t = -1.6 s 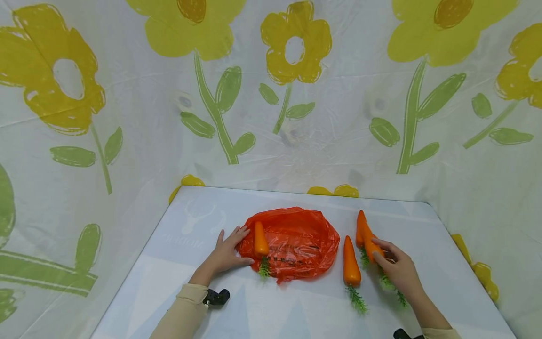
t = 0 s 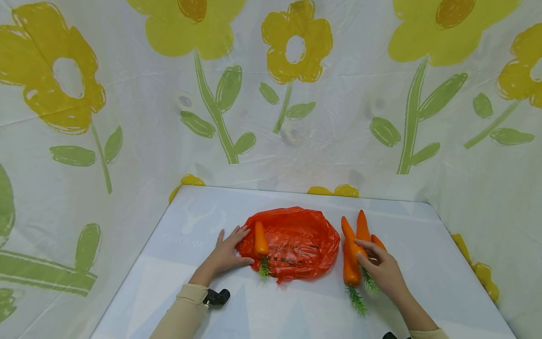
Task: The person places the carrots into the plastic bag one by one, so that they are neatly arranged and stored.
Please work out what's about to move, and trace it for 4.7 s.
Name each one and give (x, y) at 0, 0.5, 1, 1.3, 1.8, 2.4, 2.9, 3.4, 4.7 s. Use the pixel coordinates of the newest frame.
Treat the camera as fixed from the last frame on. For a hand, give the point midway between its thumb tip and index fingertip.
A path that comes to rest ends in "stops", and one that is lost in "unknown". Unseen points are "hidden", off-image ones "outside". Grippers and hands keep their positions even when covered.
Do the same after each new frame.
orange toy carrot: (351, 241) (347, 241) (342, 240) (338, 240) (331, 243) (322, 244) (314, 245) (306, 246) (288, 242)
right hand: (354, 247) (349, 248) (346, 248) (342, 250) (334, 251) (323, 251) (315, 252) (307, 252) (289, 247)

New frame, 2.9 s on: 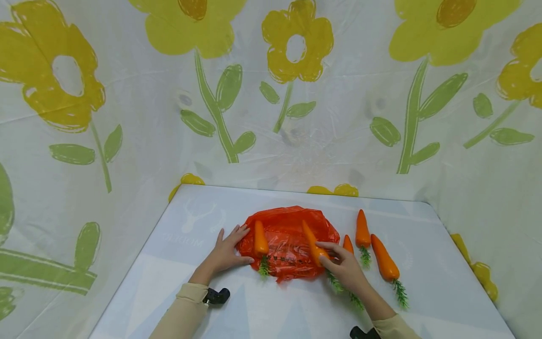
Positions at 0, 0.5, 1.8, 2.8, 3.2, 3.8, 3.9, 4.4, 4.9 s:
orange toy carrot: (314, 245) (306, 245) (288, 241) (277, 240) stops
right hand: (315, 251) (307, 251) (289, 246) (274, 242) (270, 244) (270, 244) (270, 244) (272, 243) (276, 244)

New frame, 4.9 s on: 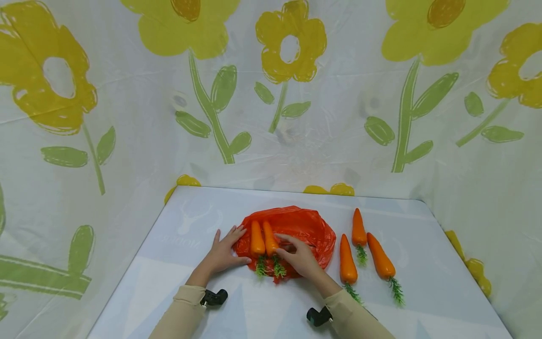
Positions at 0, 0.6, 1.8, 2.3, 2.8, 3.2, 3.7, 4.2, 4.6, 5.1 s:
right hand: (273, 244) (281, 243) (297, 243) (302, 244) (309, 242) (315, 240) (322, 240) (330, 240) (337, 240) (346, 241)

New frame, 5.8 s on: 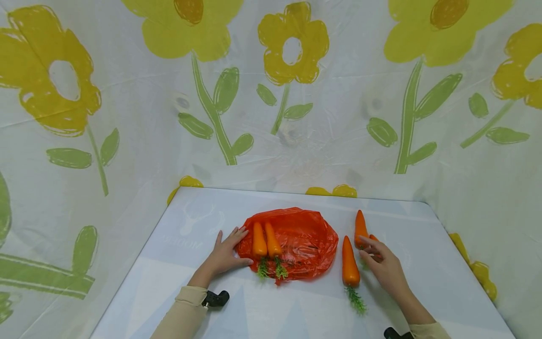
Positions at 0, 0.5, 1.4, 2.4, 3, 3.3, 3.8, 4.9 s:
orange toy carrot: (376, 243) (376, 243) (381, 259) stops
right hand: (359, 244) (368, 245) (380, 256) (376, 263) (377, 262) (378, 262) stops

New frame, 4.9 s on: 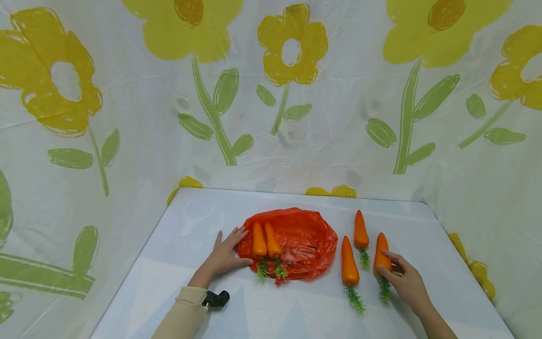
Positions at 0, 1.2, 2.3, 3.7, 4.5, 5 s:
orange toy carrot: (381, 256) (376, 251) (367, 250) (354, 248) (344, 245) (339, 244)
right hand: (379, 258) (373, 255) (364, 253) (351, 251) (342, 252) (338, 252)

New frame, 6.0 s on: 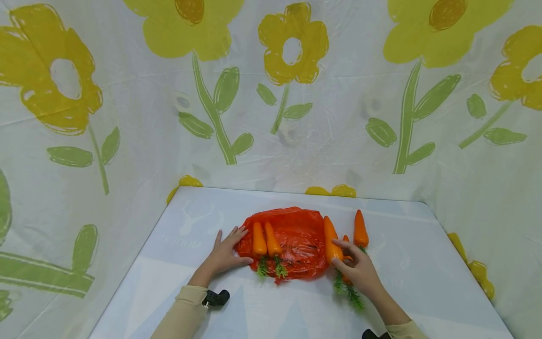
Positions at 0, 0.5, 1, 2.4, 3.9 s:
orange toy carrot: (332, 241) (324, 243) (320, 243) (301, 242) (288, 241)
right hand: (330, 251) (323, 252) (318, 251) (298, 249) (284, 247)

